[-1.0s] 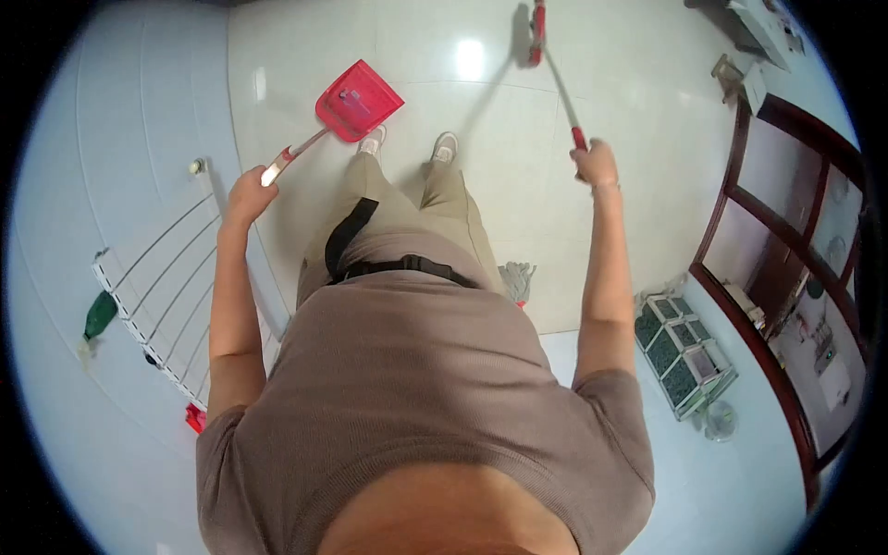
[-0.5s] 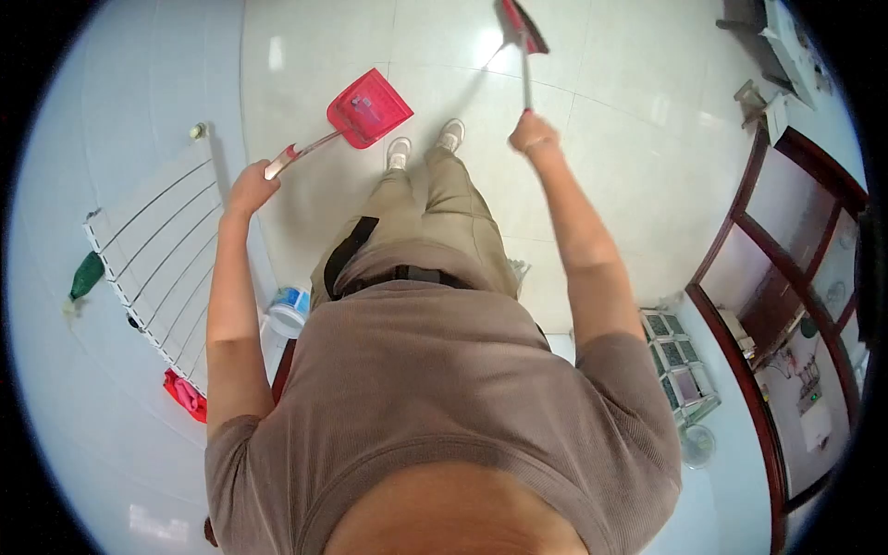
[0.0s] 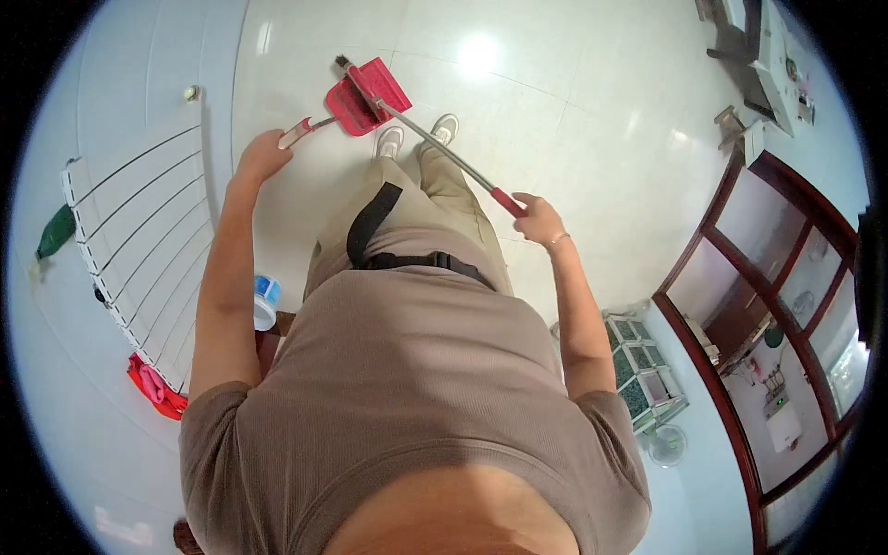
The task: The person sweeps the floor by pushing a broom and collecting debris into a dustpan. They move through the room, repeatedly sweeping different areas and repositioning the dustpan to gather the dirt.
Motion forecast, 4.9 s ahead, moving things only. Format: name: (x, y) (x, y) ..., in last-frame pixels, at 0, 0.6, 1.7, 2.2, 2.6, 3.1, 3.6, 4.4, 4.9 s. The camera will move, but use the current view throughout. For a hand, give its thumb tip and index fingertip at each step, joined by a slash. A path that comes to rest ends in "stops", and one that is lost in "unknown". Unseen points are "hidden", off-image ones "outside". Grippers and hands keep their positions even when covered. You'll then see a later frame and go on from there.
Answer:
red long-handled dustpan: (365, 100) (340, 121) (320, 149) (321, 145) (316, 144) (312, 145) (305, 149) (301, 143) (356, 86)
red broom with metal handle: (380, 104) (536, 102) (523, 148) (378, 135) (350, 110) (443, 47) (320, 140) (301, 120) (435, 20)
left hand: (283, 145)/(280, 141) (264, 182)/(263, 176) (248, 209)/(248, 202) (258, 201)/(255, 194) (247, 218)/(245, 211) (258, 228)/(255, 219) (257, 224)/(253, 217) (246, 213)/(242, 212) (271, 152)/(266, 151)
right hand: (521, 215)/(514, 197) (533, 173)/(536, 175) (520, 233)/(522, 234) (431, 238)/(441, 235) (477, 218)/(474, 201) (466, 131)/(472, 125) (467, 184)/(461, 171) (404, 161)/(403, 154) (531, 133)/(522, 122)

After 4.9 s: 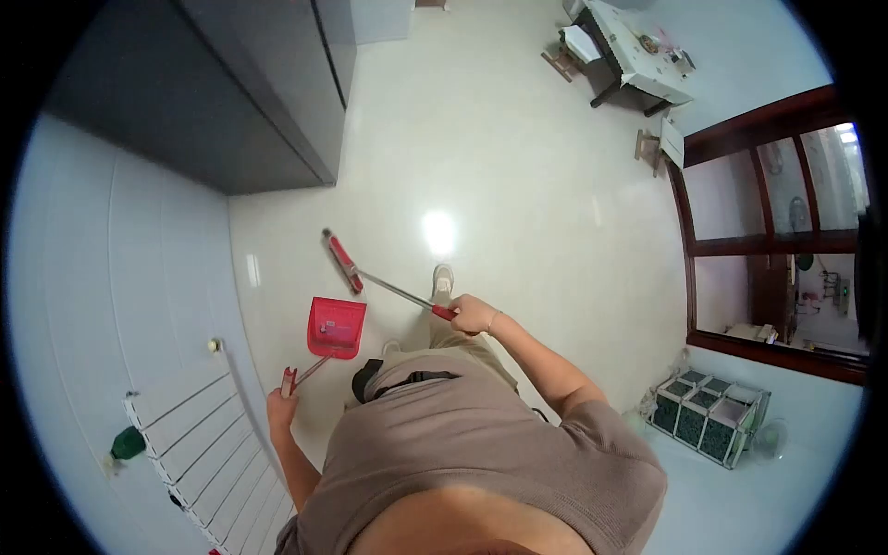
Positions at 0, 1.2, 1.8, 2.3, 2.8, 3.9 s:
red long-handled dustpan: (334, 329) (399, 103) (410, 41) (429, 6) outside outside
red broom with metal handle: (357, 271) (420, 41) (419, 5) outside outside outside
left hand: (291, 392)/(288, 392) (339, 135)/(337, 140) (376, 54)/(374, 58) (394, 10)/(390, 14) outside outside
right hand: (458, 320)/(451, 313) (479, 71)/(476, 77) (469, 16)/(470, 17) outside outside outside

